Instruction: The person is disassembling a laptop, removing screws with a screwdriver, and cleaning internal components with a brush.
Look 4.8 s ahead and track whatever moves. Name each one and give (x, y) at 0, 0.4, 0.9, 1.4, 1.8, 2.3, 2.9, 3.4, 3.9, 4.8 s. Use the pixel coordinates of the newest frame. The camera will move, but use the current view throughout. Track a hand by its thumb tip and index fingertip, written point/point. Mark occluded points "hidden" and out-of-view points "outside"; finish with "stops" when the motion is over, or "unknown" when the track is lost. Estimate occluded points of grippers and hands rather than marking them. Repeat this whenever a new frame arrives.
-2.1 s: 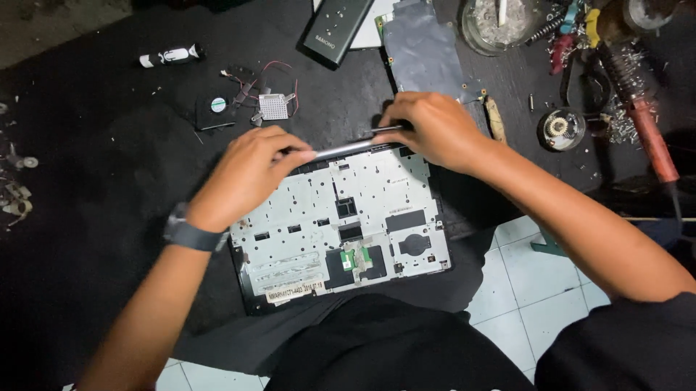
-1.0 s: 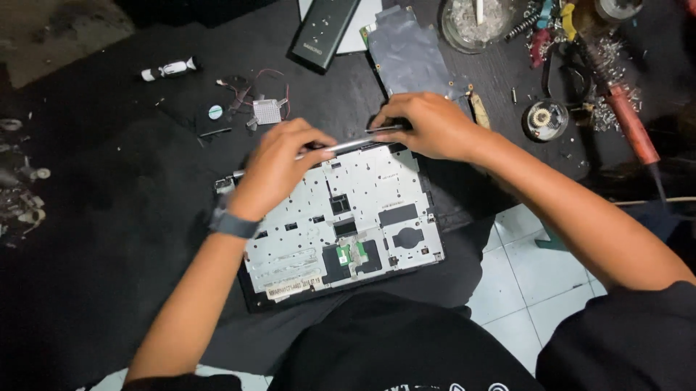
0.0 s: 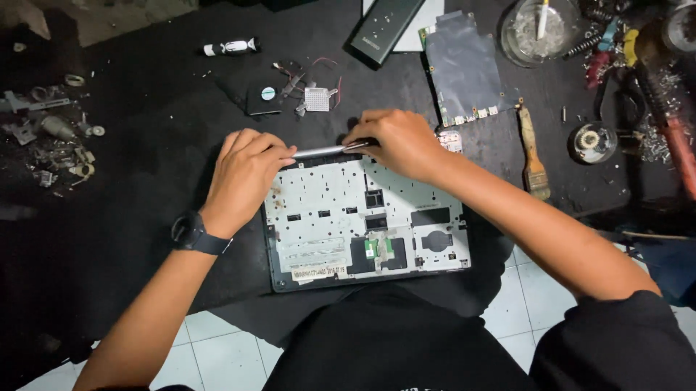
black precision screwdriver: (361, 143) (332, 145) (312, 128) (317, 134) (383, 136) (388, 159) (396, 145) (391, 126) (431, 123) (432, 118)
left hand: (290, 156)/(291, 152) (268, 153)/(263, 151) (280, 153)/(279, 151) (283, 150)/(283, 148) (291, 151)/(293, 147) (290, 158)/(289, 156) (312, 170)/(312, 152) (317, 145)/(315, 145) (351, 144)/(353, 139) (360, 143)/(361, 140)
right hand: (361, 148)/(351, 144) (326, 155)/(321, 148) (307, 152)/(312, 143) (312, 154)/(315, 141) (376, 145)/(377, 137) (408, 146)/(386, 148) (408, 146)/(391, 142) (390, 138)/(391, 129) (423, 136)/(424, 129) (421, 138)/(423, 128)

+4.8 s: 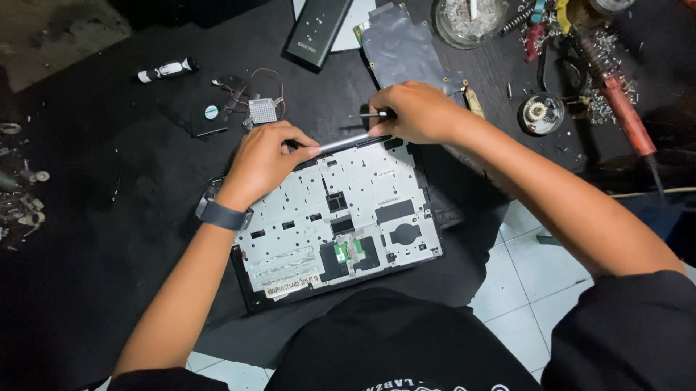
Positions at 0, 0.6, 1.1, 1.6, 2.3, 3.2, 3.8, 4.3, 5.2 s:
black precision screwdriver: (382, 114) (378, 129) (375, 138) (365, 128) (312, 146) (302, 154) (452, 242) (457, 241) (452, 233)
left hand: (312, 150)/(313, 147) (313, 149)/(317, 149) (313, 169)/(313, 153) (312, 153)/(314, 147) (260, 171)/(261, 163) (245, 174)/(242, 156) (312, 252)/(304, 223) (314, 250)/(305, 225) (302, 244)/(308, 230)
right hand: (374, 136)/(376, 125) (378, 139)/(373, 129) (392, 139)/(376, 136) (360, 139)/(362, 132) (310, 158)/(306, 149) (307, 157)/(303, 141) (437, 244)/(450, 224) (434, 239)/(444, 231) (435, 237)/(450, 232)

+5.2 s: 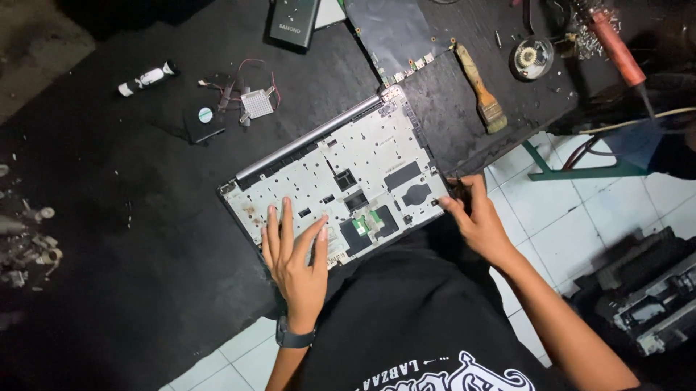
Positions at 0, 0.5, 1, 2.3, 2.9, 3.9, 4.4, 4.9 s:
black precision screwdriver: (459, 193) (458, 193) (455, 198) (451, 194) (456, 196) (439, 10) (418, 100) (421, 189)
green motherboard with gray backing: (391, 32) (391, 32) (391, 32) (391, 32) (391, 32) (384, 23) (367, 114) (373, 153)
left hand: (324, 232)/(327, 218) (320, 230)/(330, 220) (325, 224)/(310, 206) (313, 227)/(304, 209) (313, 229)/(314, 213) (318, 231)/(322, 218) (318, 231)/(325, 218) (356, 205)/(319, 181)
right hand: (444, 200)/(457, 193) (445, 202)/(456, 192) (443, 205)/(454, 191) (440, 202)/(453, 185) (438, 203)/(451, 186) (405, 30)/outside (425, 124)/(419, 125) (414, 190)/(411, 177)

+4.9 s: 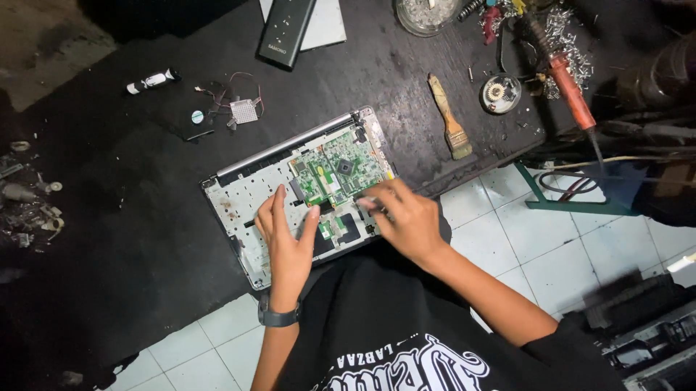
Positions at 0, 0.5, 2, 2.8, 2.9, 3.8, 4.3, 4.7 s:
black precision screwdriver: (378, 204) (402, 162) (360, 137) hidden hidden (377, 125) (402, 201) (395, 189)
left hand: (314, 212)/(284, 187) (320, 201)/(295, 177) (304, 198)/(287, 180) (348, 115)/(343, 115) (352, 114)/(344, 116) (339, 108)/(345, 114) (331, 326)/(335, 331) unknown
right hand: (374, 204)/(369, 192) (382, 161)/(389, 149) (370, 139)/(359, 127) (379, 141)/(358, 124) (377, 140)/(357, 125) (390, 141)/(357, 118) (388, 199)/(379, 195) (390, 195)/(380, 183)

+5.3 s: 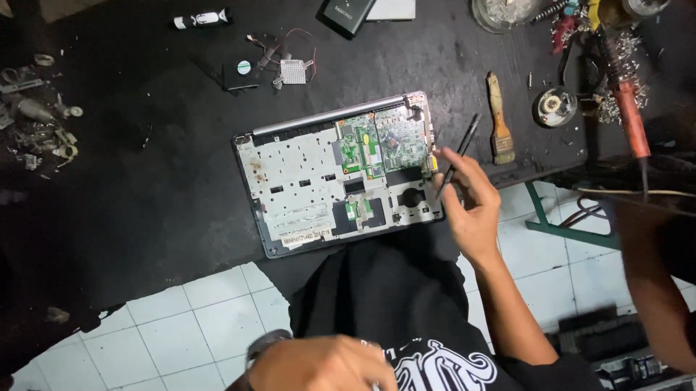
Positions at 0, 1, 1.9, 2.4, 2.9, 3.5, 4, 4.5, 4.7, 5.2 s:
black precision screwdriver: (458, 155) (399, 176) (403, 173) (403, 174) (407, 176) (473, 248) (472, 251) (455, 246) (463, 220) (473, 89)
tiny screw: hidden hidden hidden hidden (386, 47) (381, 225) (383, 228) (398, 211) (403, 198) (429, 103)
right hand: (441, 178)/(444, 149) (389, 197)/(420, 141) (394, 192)/(417, 143) (394, 194)/(417, 145) (394, 196)/(428, 145) (413, 240)/(460, 222) (425, 248)/(558, 257) (412, 227)/(444, 219) (431, 208)/(498, 211) (461, 97)/(517, 68)

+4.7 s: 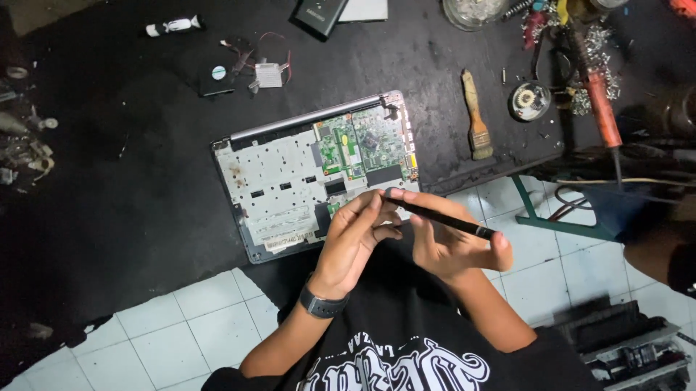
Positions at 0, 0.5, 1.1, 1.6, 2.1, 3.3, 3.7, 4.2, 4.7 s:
black precision screwdriver: (437, 216) (446, 87) (423, 105) (422, 81) (462, 51) (426, 73) (422, 75) (428, 74) (380, 187)
tiny screw: (381, 197) (404, 102) hidden hidden hidden hidden hidden (404, 98) (365, 193)
left hand: (376, 200)/(390, 197) (381, 183)/(380, 151) (379, 180)/(383, 165) (375, 179)/(380, 169) (368, 177)/(370, 163) (373, 198)/(371, 160) (381, 199)/(375, 163) (378, 189)/(375, 160) (362, 191)/(365, 188)
right hand: (407, 205)/(469, 206) (436, 95)/(486, 64) (415, 102)/(434, 72) (402, 92)/(446, 56) (441, 64)/(493, 27) (404, 95)/(410, 94) (404, 101)/(408, 98) (409, 107)/(405, 102) (367, 198)/(363, 197)

